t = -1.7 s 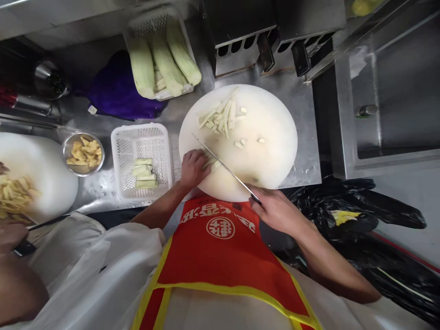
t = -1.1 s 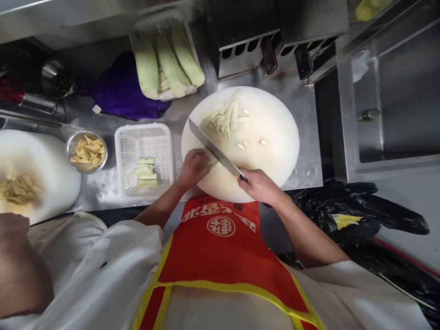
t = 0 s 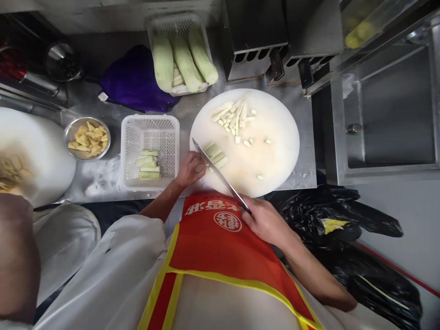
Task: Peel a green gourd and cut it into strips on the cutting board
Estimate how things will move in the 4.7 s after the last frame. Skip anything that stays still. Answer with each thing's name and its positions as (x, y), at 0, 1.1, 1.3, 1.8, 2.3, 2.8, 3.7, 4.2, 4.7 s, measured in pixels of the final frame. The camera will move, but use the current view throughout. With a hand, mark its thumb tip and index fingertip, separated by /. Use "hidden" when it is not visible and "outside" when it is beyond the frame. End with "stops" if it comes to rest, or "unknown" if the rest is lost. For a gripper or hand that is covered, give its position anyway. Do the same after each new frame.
steel cleaver with black handle: (220, 175) (215, 172) (222, 180) (270, 188) (280, 171) (277, 158) (281, 159) (289, 178) (266, 171)
left hand: (206, 167)/(205, 165) (210, 172)/(205, 163) (212, 176)/(208, 168) (242, 180)/(241, 177) (204, 159)/(199, 157) (248, 183)/(249, 179) (283, 146)/(275, 124) (226, 150)/(206, 129) (228, 159)/(209, 145)
right hand: (244, 209)/(230, 196) (234, 199)/(228, 197) (244, 206)/(235, 203) (297, 202)/(280, 200) (320, 191)/(308, 191) (309, 176)/(306, 179) (313, 184)/(287, 173) (341, 212)/(325, 207) (290, 191)/(289, 188)

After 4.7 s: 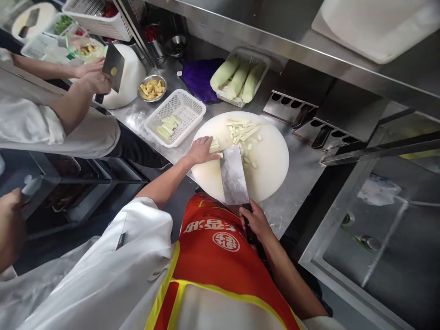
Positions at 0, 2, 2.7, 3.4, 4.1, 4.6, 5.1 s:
steel cleaver with black handle: (235, 182) (207, 143) (211, 153) (217, 154) (222, 145) (218, 153) (226, 149)
bunch of pale green gourd strips: (213, 146) (177, 115) (175, 110) stops
peeled pale green gourd: (225, 72) (225, 72) (229, 68) (190, 93) (191, 137) (190, 135) (192, 127)
left hand: (218, 156)/(213, 138) (175, 118)/(186, 115) (227, 83)/(228, 68) (182, 88)/(196, 105) (196, 140)/(203, 131) (198, 137)/(204, 132) (193, 123)/(200, 120)
right hand: (239, 208)/(243, 209) (192, 165)/(194, 169) (197, 173)/(203, 169) (200, 176)/(204, 177) (213, 176)/(213, 173) (214, 175)/(212, 173) (219, 175)/(217, 179)

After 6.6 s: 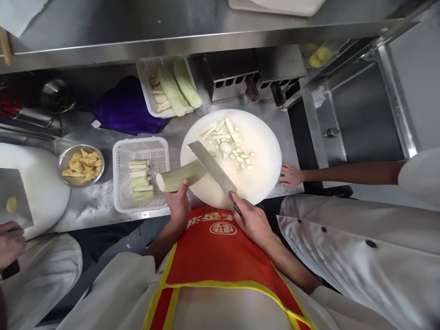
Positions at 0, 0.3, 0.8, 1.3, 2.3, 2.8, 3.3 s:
steel cleaver with black handle: (214, 171) (219, 172) (224, 171) (230, 169) (223, 181) (221, 181) (235, 174)
peeled pale green gourd: (184, 175) (192, 173) (194, 173) (175, 180) (164, 175) (116, 154) hidden
left hand: (185, 179)/(176, 173) (198, 182)/(188, 174) (197, 185)/(184, 175) (165, 188)/(160, 176) (164, 179)/(148, 170) (95, 140)/(96, 147) unknown
right hand: (237, 209)/(230, 192) (240, 212)/(234, 193) (240, 204)/(232, 185) (245, 209)/(238, 192) (241, 214)/(237, 210) (241, 215)/(232, 207) (248, 213)/(242, 203)

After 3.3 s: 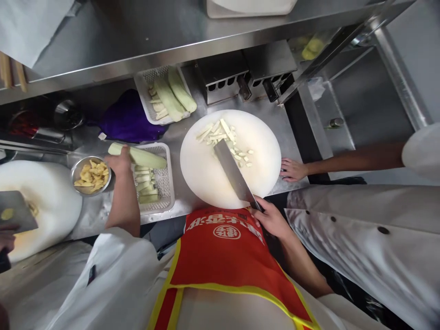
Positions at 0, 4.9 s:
steel cleaver with black handle: (234, 172) (211, 209)
right hand: (249, 210)/(244, 201) (142, 154)/(125, 162)

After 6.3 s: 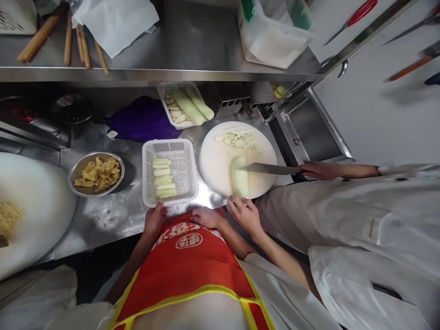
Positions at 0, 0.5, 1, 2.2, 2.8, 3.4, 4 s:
right hand: (246, 195)/(239, 191) (244, 185)/(238, 179) (249, 186)/(242, 180) (221, 170)/(219, 169) (253, 159)/(239, 157) (229, 165)/(224, 165) (250, 158)/(238, 155)

